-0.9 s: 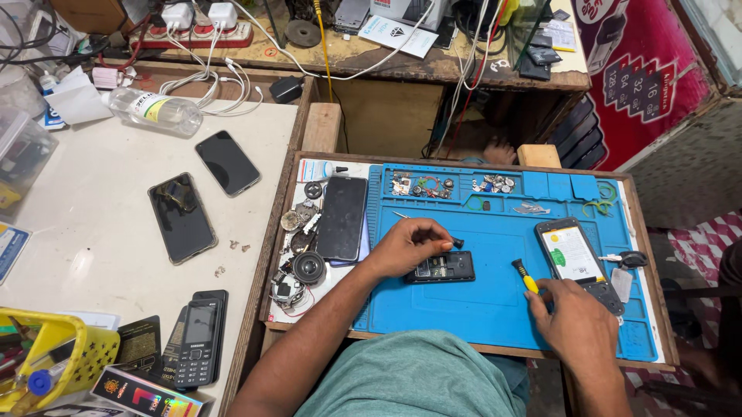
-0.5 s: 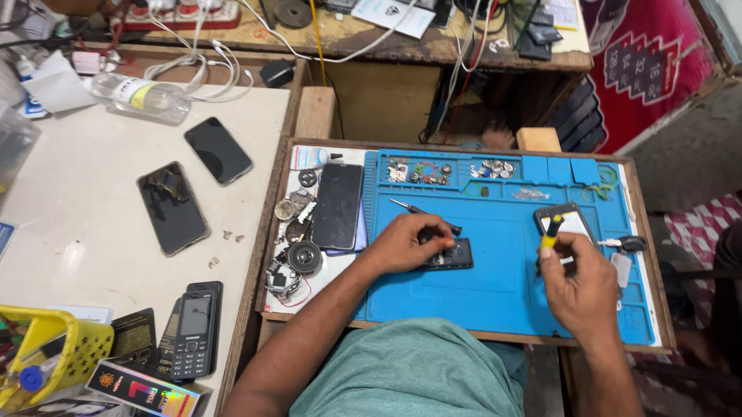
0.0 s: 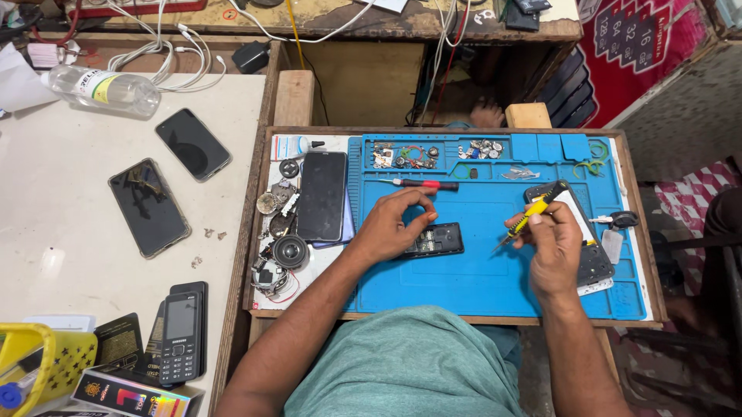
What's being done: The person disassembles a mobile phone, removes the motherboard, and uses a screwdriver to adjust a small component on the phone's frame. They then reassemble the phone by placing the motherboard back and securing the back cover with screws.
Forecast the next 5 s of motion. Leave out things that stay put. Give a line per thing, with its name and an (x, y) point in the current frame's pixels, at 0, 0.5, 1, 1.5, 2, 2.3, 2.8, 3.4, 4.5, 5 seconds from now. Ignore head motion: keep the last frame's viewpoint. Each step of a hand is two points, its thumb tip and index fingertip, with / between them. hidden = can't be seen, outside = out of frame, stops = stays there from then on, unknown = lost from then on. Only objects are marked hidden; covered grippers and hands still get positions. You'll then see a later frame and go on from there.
yellow and black screwdriver: (534, 210) (527, 212) (526, 205) (510, 193) (507, 202) (503, 203) (502, 205) (498, 208) (506, 208) (506, 208)
right hand: (536, 214)/(530, 212) (515, 216)/(529, 199) (512, 209)/(535, 190) (491, 197)/(513, 181) (492, 203)/(509, 192) (487, 206)/(505, 193) (485, 208)/(503, 194) (480, 210)/(500, 198) (490, 209)/(507, 198) (488, 210)/(506, 197)

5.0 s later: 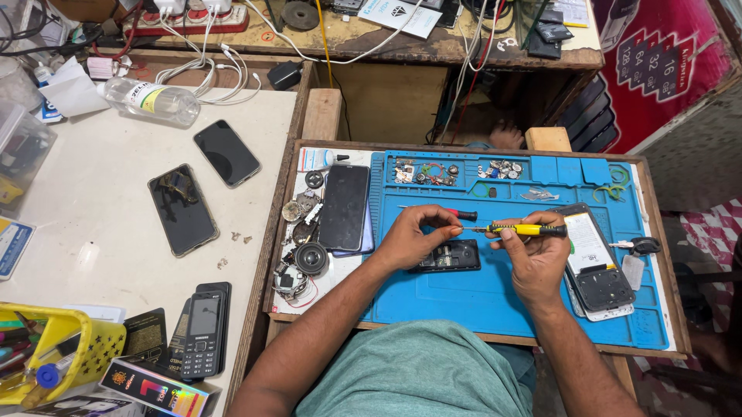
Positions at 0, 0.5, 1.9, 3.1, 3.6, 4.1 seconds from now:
left hand: (459, 234)/(458, 228) (458, 235)/(458, 230) (461, 238)/(459, 232) (459, 244)/(464, 238) (459, 245)/(463, 239) (456, 261)/(461, 241)

